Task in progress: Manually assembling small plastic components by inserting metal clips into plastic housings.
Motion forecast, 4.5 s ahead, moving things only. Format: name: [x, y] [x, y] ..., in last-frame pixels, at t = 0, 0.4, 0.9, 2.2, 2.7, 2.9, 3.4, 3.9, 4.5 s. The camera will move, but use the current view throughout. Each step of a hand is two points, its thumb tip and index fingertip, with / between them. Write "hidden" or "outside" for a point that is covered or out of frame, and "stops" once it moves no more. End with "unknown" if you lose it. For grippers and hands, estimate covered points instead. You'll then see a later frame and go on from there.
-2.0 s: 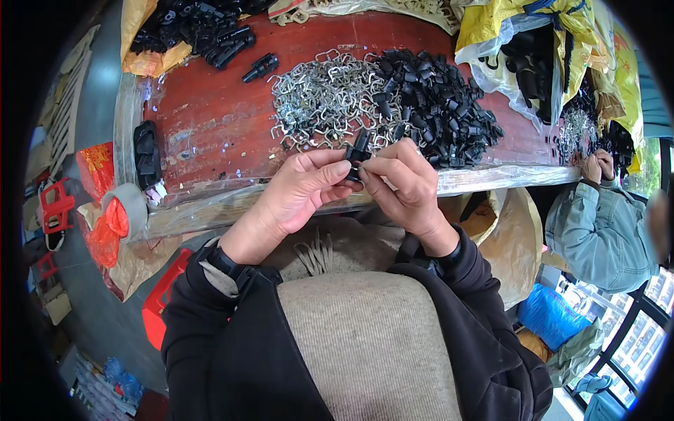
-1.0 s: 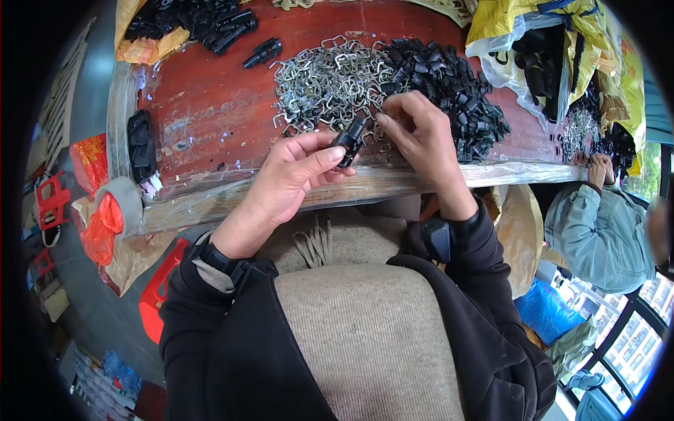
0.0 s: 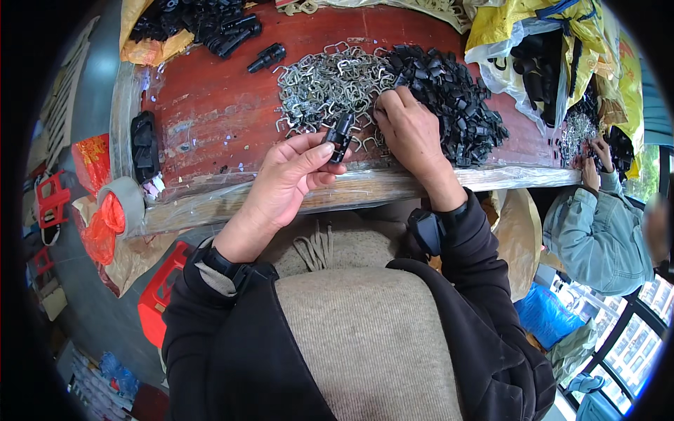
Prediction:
black plastic housing: [339, 137] [338, 131] [350, 133] [358, 140] [356, 144] [341, 133] [333, 130] [332, 134] [328, 129]
bent metal clip: hidden [384, 111] [363, 146] [360, 153] [354, 158] [339, 148] [331, 144] stops
left hand: [326, 146]/[338, 138] [324, 141]/[338, 134] [332, 141]/[347, 132] [346, 150]/[353, 140] [337, 148]/[350, 146] [326, 135]/[341, 137] [316, 134]/[330, 135] [313, 138]/[328, 137] [310, 134]/[327, 133]
right hand: [381, 112]/[384, 106] [387, 122]/[387, 119] [370, 147]/[369, 143] [369, 151]/[377, 147] [401, 137]/[406, 136] [403, 128]/[407, 125] [399, 115]/[406, 109] [405, 113]/[409, 106] [415, 105]/[421, 104]

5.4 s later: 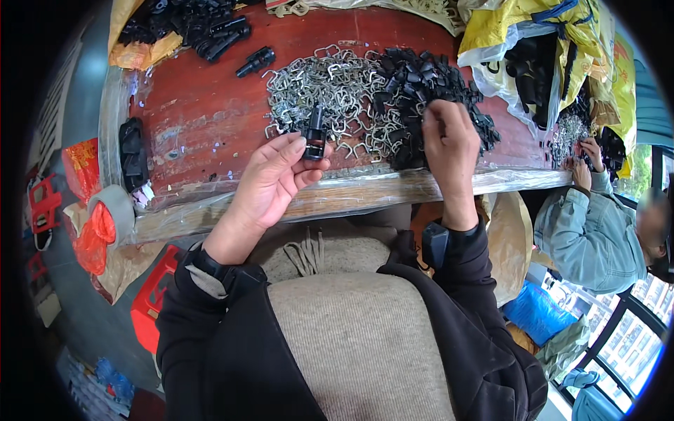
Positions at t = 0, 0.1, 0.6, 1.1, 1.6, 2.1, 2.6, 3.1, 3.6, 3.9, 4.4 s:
black plastic housing: [315, 134] [315, 134] [314, 135] [315, 134] [317, 136] [312, 133] [314, 133] [316, 136] [318, 138] [317, 135] [339, 145]
small black plastic cap: hidden hidden [362, 111] [363, 110] [368, 120] [364, 129] hidden hidden hidden hidden hidden
bent metal clip: [314, 147] [314, 149] [315, 148] [316, 148] [317, 149] [310, 147] [312, 148] [314, 149] [316, 150] [316, 147] [337, 159]
left hand: [298, 141]/[315, 140] [298, 141]/[315, 140] [297, 141]/[314, 138] [298, 140]/[313, 138] [300, 142]/[313, 140] [297, 141]/[311, 138] [296, 141]/[309, 138] [297, 141]/[314, 137] [299, 141]/[320, 138] [300, 141]/[318, 135] [320, 150]/[332, 141]
right hand: [429, 113]/[433, 111] [406, 113]/[411, 107] [382, 117]/[383, 111] [370, 115]/[369, 106] [371, 131]/[371, 133] [375, 137]/[379, 134] [444, 121]/[448, 118] [433, 36]/[433, 25] [427, 14]/[436, 12] [405, 70]/[421, 69] [361, 176]/[356, 146]

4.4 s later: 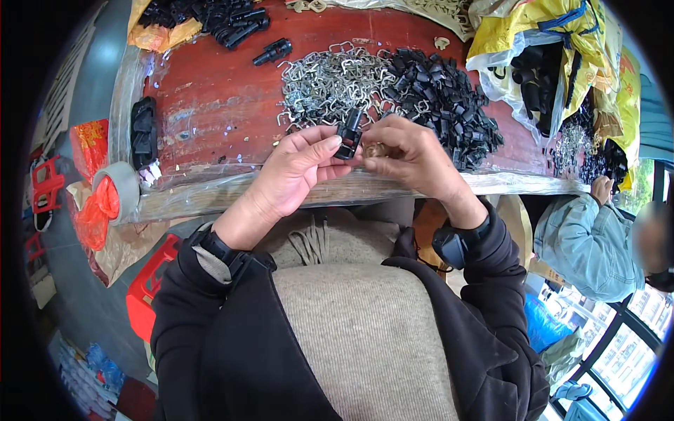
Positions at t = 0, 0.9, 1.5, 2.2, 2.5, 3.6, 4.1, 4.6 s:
black plastic housing: [349, 135] [349, 225] [353, 157] [351, 132] [353, 135] [365, 149] [360, 144] [357, 148]
black cylindrical plastic sleeve: hidden hidden hidden hidden hidden hidden [530, 95] [557, 133]
beige plastic insert: [375, 151] [362, 223] [351, 163] [353, 139] [354, 140] [361, 155] [355, 149] [353, 154]
left hand: [330, 137]/[342, 131] [356, 206]/[363, 204] [338, 159]/[350, 157] [344, 138]/[347, 127] [348, 142]/[348, 130] [355, 150]/[368, 147] [349, 142]/[359, 140] [345, 148]/[355, 142]
right hand: [368, 165]/[364, 137] [366, 228]/[337, 187] [413, 133]/[413, 124] [369, 156]/[369, 168] [361, 161]/[364, 166] [395, 163]/[405, 138] [529, 101]/[542, 98] [574, 141]/[565, 133]

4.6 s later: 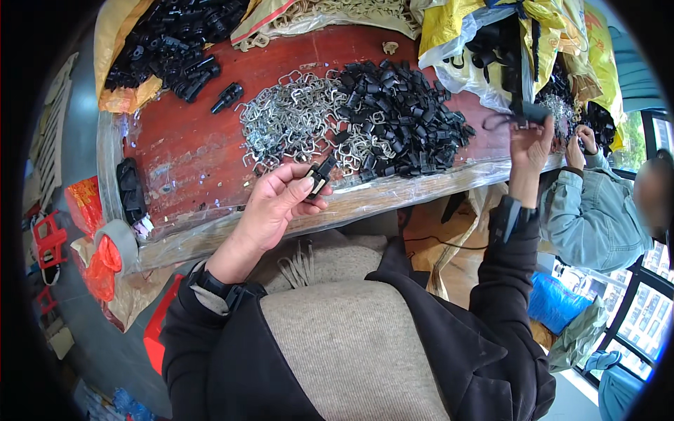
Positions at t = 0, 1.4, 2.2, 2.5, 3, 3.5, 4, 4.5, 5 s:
black plastic housing: [319, 176] hidden hidden hidden [319, 186] [327, 187] hidden hidden hidden
black cylindrical plastic sleeve: [530, 112] [362, 195] [345, 202] [348, 214] [343, 198] [350, 204] [356, 208] [493, 241] hidden
small black plastic cap: [316, 180] hidden hidden hidden hidden hidden [349, 198] hidden hidden
left hand: [306, 178]/[318, 169] [328, 195]/[334, 185] [322, 189]/[327, 180] [331, 204]/[334, 174] [334, 209]/[334, 162] [337, 206]/[335, 167] [340, 207]/[335, 170] outside/[381, 379] outside
right hand: [548, 116]/[538, 109] [345, 217]/[356, 179] [339, 228]/[331, 178] [357, 257]/[310, 197] [366, 227]/[313, 172] [382, 204]/[322, 169] [384, 199]/[336, 179] [504, 224]/[495, 220] [395, 169]/[391, 158]

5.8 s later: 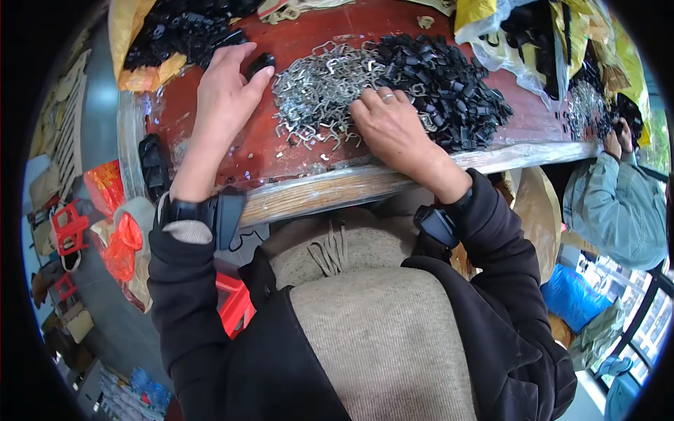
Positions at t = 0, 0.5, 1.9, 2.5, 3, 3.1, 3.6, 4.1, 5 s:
black plastic housing: [260, 66] [255, 68] [289, 139] [345, 141] [355, 163] [358, 163] [337, 139] [325, 139] [344, 126]
bent metal clip: hidden hidden [332, 140] [357, 147] [348, 149] [346, 149] [337, 151] [326, 151] [348, 135]
left hand: [263, 71]/[256, 48] [246, 60]/[246, 56] [310, 142]/[311, 138] [328, 143]/[353, 133] [341, 161]/[358, 151] [348, 165]/[363, 154] [327, 146]/[340, 139] [313, 147]/[329, 140] [331, 138]/[350, 120]
right hand: [365, 121]/[364, 116] [339, 141]/[348, 128] [338, 156]/[343, 147] [364, 156]/[367, 147] [364, 177]/[363, 170] [363, 180]/[365, 174] [362, 126]/[363, 118] [366, 108]/[372, 107] [368, 104]/[364, 102]

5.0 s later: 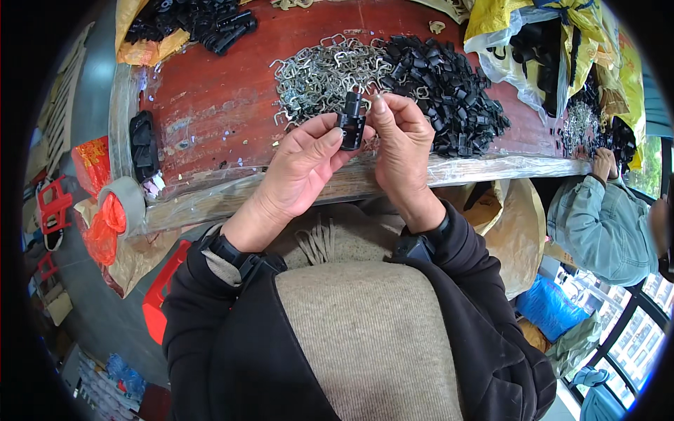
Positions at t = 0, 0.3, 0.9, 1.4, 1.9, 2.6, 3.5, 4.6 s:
bent metal clip: [366, 104] [368, 101] [367, 100] [366, 106] [367, 108] [363, 126] [361, 133] [364, 142]
left hand: [336, 132]/[356, 116] [339, 133]/[359, 115] [332, 131]/[359, 115] [329, 135]/[351, 118] [333, 130]/[354, 116] [334, 136]/[347, 118] [324, 126]/[344, 116] [326, 128]/[348, 121]
right hand: [376, 103]/[371, 100] [377, 98]/[370, 99] [380, 96]/[372, 97] [378, 105]/[371, 106] [377, 108]/[371, 106] [368, 120]/[362, 127] [371, 126]/[368, 135] [372, 135]/[370, 138]

